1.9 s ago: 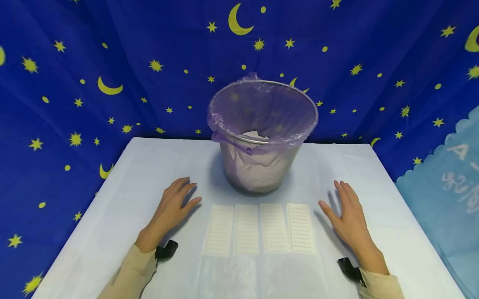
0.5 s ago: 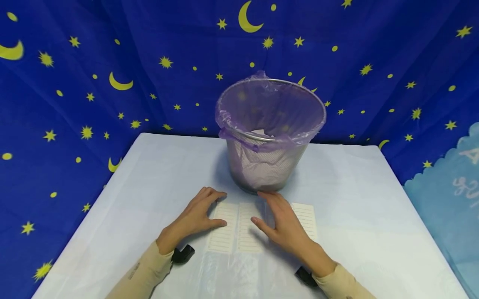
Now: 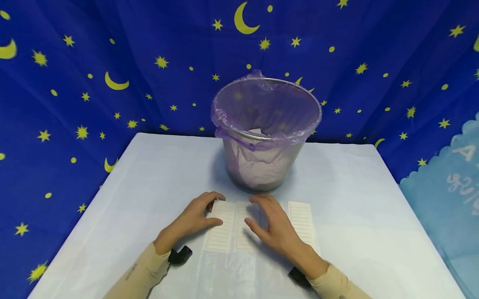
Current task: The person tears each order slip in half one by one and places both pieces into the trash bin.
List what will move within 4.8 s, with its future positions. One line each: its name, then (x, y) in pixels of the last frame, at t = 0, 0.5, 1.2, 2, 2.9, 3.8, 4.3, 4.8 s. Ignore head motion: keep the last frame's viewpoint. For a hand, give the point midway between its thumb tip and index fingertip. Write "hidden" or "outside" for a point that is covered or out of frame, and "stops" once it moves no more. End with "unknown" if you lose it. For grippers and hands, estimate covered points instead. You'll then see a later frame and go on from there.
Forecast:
white lined order slip: (221, 227) (221, 227) (222, 232) (225, 215) (239, 213) (256, 189) (258, 182) (263, 170)
left hand: (222, 211) (222, 208) (226, 212) (218, 208) (237, 204) (252, 178) (256, 170) (260, 158)
right hand: (246, 210) (237, 209) (221, 215) (241, 205) (239, 201) (260, 178) (261, 170) (266, 158)

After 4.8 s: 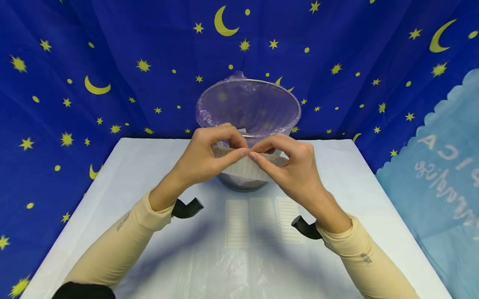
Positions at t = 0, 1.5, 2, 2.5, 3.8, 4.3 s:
white lined order slip: (247, 165) (252, 114) (251, 107) (252, 100) (254, 96) (255, 100)
left hand: (244, 154) (250, 96) (248, 87) (250, 79) (254, 75) (254, 80)
right hand: (250, 154) (254, 97) (253, 89) (255, 81) (260, 76) (260, 82)

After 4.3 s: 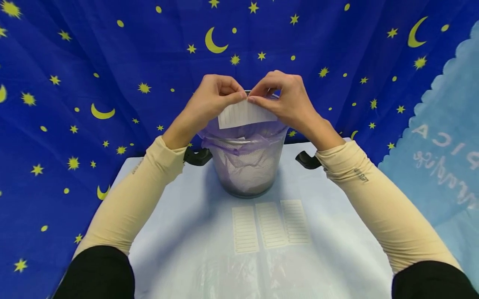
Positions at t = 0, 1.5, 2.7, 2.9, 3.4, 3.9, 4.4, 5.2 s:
white lined order slip: (246, 113) (242, 118) (230, 117) hidden hidden hidden hidden hidden
left hand: (244, 95) (241, 104) (230, 99) (228, 96) (225, 104) (198, 105) (181, 109) (185, 138)
right hand: (249, 96) (245, 104) (261, 81) (265, 82) (279, 96) (301, 105) (309, 114) (313, 139)

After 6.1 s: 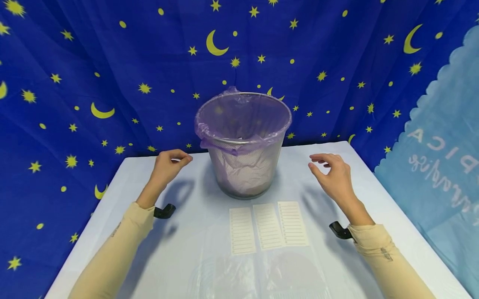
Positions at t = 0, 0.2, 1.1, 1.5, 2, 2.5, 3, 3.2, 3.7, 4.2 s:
left hand: (190, 158) (193, 166) (196, 181) (198, 186) (212, 196) (231, 209) (233, 216) stops
right hand: (309, 160) (309, 168) (306, 182) (305, 185) (301, 189) (292, 193) (292, 194) (293, 194) (291, 195) (291, 197)

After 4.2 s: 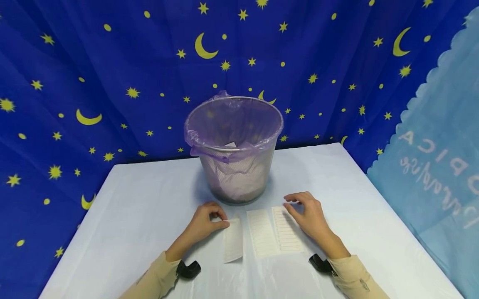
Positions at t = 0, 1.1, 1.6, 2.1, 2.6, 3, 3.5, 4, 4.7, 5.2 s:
white lined order slip: (234, 240) (249, 240) (259, 238) (256, 249) (258, 249) (257, 246) (255, 243) (255, 245) (253, 232) (251, 223)
left hand: (225, 223) (237, 224) (241, 227) (246, 228) (248, 233) (251, 234) (251, 232) (251, 233) (249, 222) (248, 212)
right hand: (284, 202) (257, 225) (261, 227) (254, 239) (255, 237) (253, 235) (253, 232) (253, 235) (250, 225) (248, 214)

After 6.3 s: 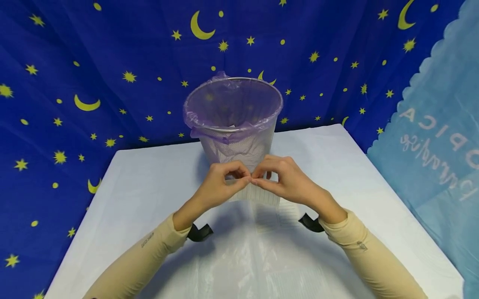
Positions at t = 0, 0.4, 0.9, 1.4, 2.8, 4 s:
white lined order slip: (252, 191) (250, 184) (248, 179) (247, 169) (242, 140) (240, 109)
left hand: (250, 180) (247, 173) (245, 167) (243, 156) (238, 122) (235, 88)
right hand: (251, 182) (249, 175) (248, 169) (246, 159) (242, 125) (238, 92)

